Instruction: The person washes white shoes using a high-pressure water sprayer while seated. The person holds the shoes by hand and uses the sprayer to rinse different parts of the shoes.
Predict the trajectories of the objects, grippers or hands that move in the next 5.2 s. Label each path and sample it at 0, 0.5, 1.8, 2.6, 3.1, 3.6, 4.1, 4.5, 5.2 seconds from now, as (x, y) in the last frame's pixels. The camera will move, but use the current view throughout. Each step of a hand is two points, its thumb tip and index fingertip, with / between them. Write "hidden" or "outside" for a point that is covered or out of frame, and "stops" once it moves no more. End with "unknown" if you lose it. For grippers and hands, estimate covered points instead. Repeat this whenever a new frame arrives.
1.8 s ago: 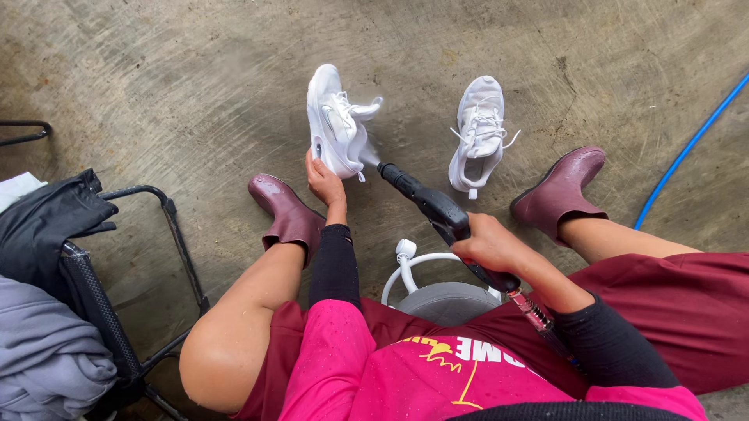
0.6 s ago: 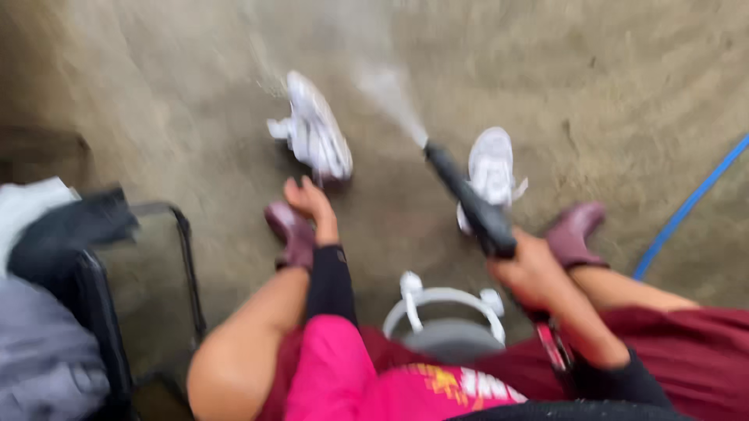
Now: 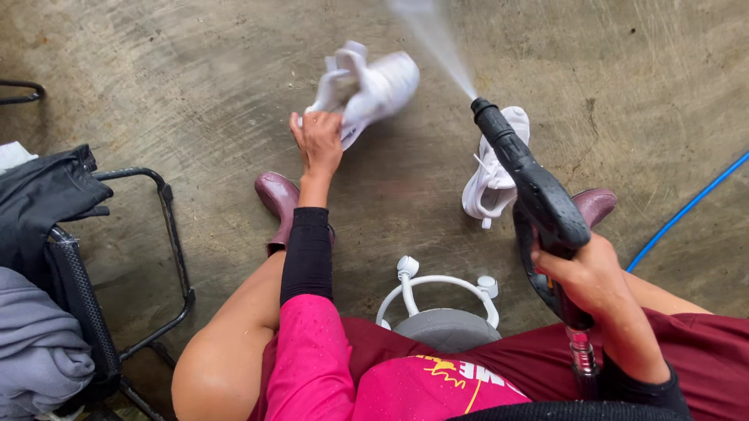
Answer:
white sneaker: (365, 94) (377, 139) (417, 92) (428, 71) (412, 148) (386, 165) stops
black pressure sprayer gun: (541, 196) (539, 197) (530, 197) (604, 195) (517, 208) (474, 221) (486, 224) (478, 236) (483, 229)
left hand: (337, 127)/(339, 128) (347, 146)/(358, 141) (398, 103)/(395, 112) (450, 74)/(404, 102) (416, 165)/(404, 140) (394, 179)/(371, 149) stops
right hand: (538, 257)/(539, 248) (533, 252)/(540, 254) (525, 243)/(537, 244) (582, 250)/(587, 247) (516, 257)/(522, 247) (482, 264)/(480, 253) (496, 269)/(490, 255) (490, 281)/(486, 267) (494, 275)/(491, 262)

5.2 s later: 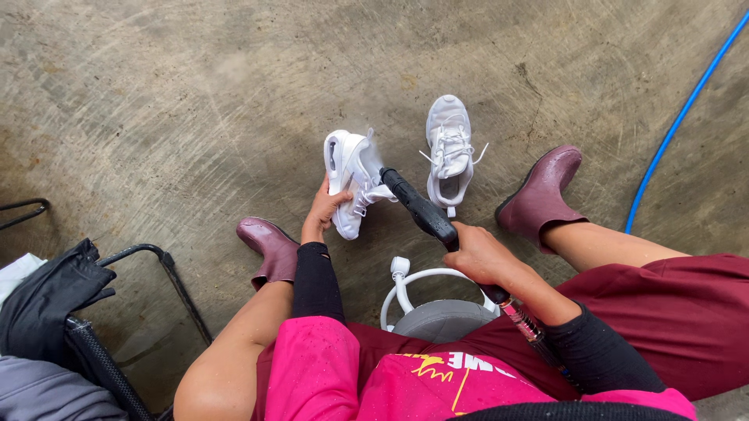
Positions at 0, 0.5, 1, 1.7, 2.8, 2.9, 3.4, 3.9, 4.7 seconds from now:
white sneaker: (351, 181) (350, 179) (349, 180) (348, 178) (358, 175) (359, 175) (364, 177) (365, 168) (363, 169)
black pressure sprayer gun: (429, 218) (428, 223) (426, 222) (422, 228) (442, 221) (441, 234) (441, 244) (423, 266) (464, 209)
left hand: (356, 193)/(332, 166) (355, 189)/(335, 166) (352, 189)/(335, 166) (350, 186)/(338, 166) (365, 181)/(337, 160) (348, 168)/(336, 159) (341, 178)/(338, 169) (371, 204)/(342, 189) (332, 203)/(329, 180)
right hand: (448, 259)/(448, 247) (447, 264)/(446, 248) (448, 264)/(447, 247) (445, 266)/(444, 250) (460, 264)/(464, 248) (459, 274)/(463, 258) (456, 281)/(462, 264) (447, 297)/(447, 277) (460, 235)/(471, 231)

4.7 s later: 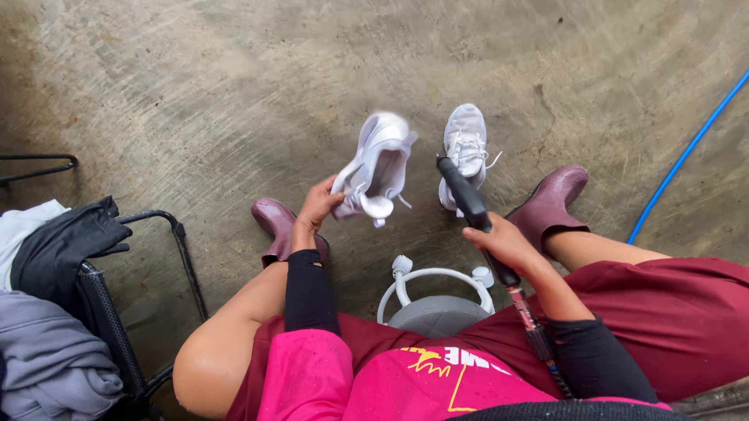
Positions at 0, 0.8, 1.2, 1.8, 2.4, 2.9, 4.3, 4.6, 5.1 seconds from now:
white sneaker: (376, 166) (394, 163) (368, 138) (306, 185) (336, 130) (381, 172) (339, 263) (340, 266) (338, 270)
black pressure sprayer gun: (469, 201) (437, 222) stops
left hand: (343, 194)/(342, 172) (291, 156)/(320, 118) (292, 150)/(264, 95) (234, 183)/(238, 143) (275, 195)/(277, 174) (337, 270)/(302, 196) (310, 237)/(317, 237) (314, 241)/(321, 240) (309, 262)/(307, 240)
right hand: (462, 231)/(472, 231) (490, 179)/(472, 97) (394, 202)/(439, 132) (396, 266)/(383, 245) (407, 174)/(445, 124) (423, 217)/(405, 224) (391, 248)/(377, 278) (386, 248)/(379, 273) (379, 240)/(384, 257)

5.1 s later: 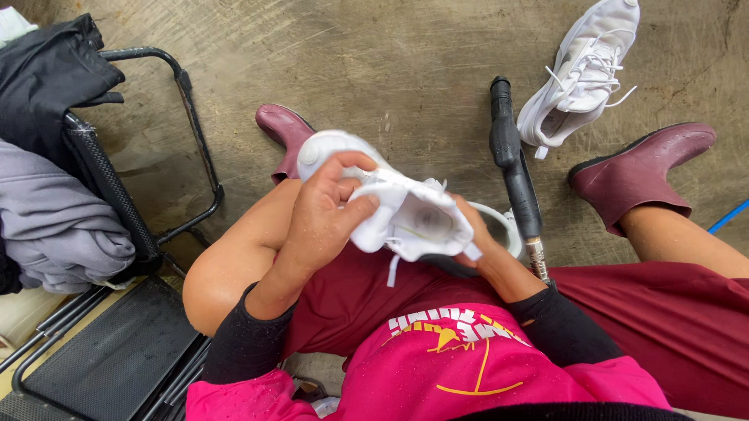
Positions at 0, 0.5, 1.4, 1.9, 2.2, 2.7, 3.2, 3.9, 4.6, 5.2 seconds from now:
white sneaker: (392, 201) (399, 226) (422, 233) (428, 236) (432, 244) (442, 236) (407, 168) (359, 83) (354, 70) (359, 69)
black pressure sprayer gun: (510, 154) (510, 154) (510, 154) (510, 154) (510, 154) (510, 154) (510, 154) (530, 141) (421, 200) (418, 197)
left hand: (372, 201)/(373, 171) (431, 219)/(427, 203) (406, 176)/(412, 174) (419, 199)/(410, 191) (405, 204)/(405, 204) (421, 219)/(424, 200) (396, 182)/(391, 151) (341, 92)/(335, 80) (325, 69)/(325, 56) (336, 73)/(335, 59)
right hand: (442, 168)/(437, 182) (445, 182)/(445, 186) (458, 196)/(461, 151) (449, 206)/(457, 157) (456, 201)/(455, 159) (460, 197)/(464, 151) (481, 169)/(521, 119) (518, 212)/(533, 188) (445, 251)/(444, 218) (440, 247)/(444, 214)

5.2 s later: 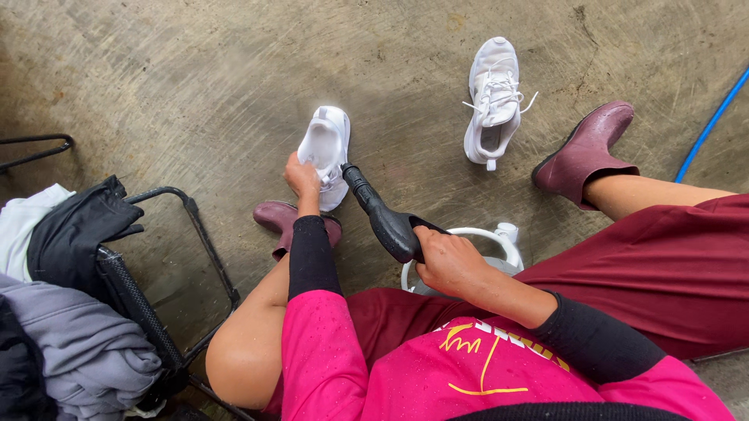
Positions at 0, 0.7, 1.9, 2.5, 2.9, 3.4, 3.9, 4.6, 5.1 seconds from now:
white sneaker: (325, 154) (332, 153) (387, 162) (395, 159) (384, 160) (374, 168) (383, 171) (405, 163) (419, 179)
black pressure sprayer gun: (392, 228) (397, 222) (492, 128) (475, 132) (466, 135) (460, 140) (462, 240) stops
left hand: (308, 162)/(305, 152) (317, 167)/(314, 156) (376, 181)/(367, 176) (360, 162)/(357, 140) (359, 178)/(354, 174) (337, 190)/(333, 183) (357, 191)/(349, 186) (373, 224)/(362, 222) (390, 230)/(378, 230)
right hand: (424, 263)/(419, 235) (427, 255)/(423, 225) (484, 196)/(490, 181) (483, 196)/(490, 183) (476, 196)/(484, 183) (464, 191)/(479, 177) (413, 180)/(418, 160) (449, 119)/(453, 123) (469, 119)/(464, 124)

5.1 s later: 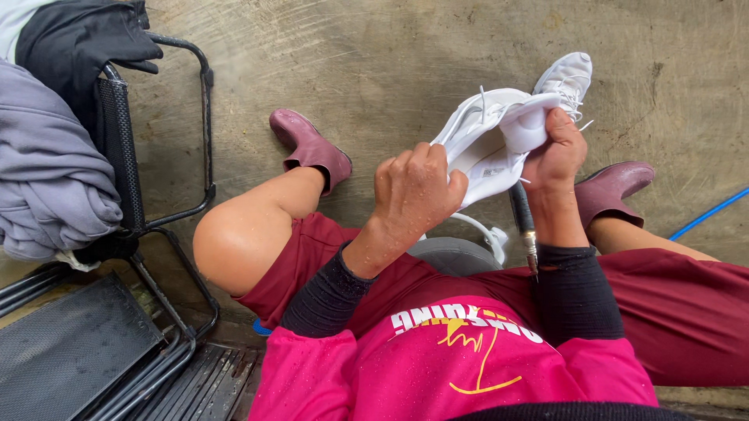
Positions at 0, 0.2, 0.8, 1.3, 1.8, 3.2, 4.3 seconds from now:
white sneaker: (486, 143) (484, 159) (439, 158) (439, 53) (441, 119) (376, 63) (382, 65)
left hand: (448, 175)/(435, 170) (476, 180)/(438, 183) (447, 162)/(443, 84) (445, 67)/(431, 65) (389, 206)/(365, 198) (300, 26)/(323, 11) (319, 31)/(343, 27)
right hand: (550, 110)/(542, 113) (554, 110)/(542, 108) (454, 98)/(461, 111) (486, 135)/(524, 53) (480, 72)/(497, 25) (448, 112)/(459, 100) (411, 131)/(397, 118)

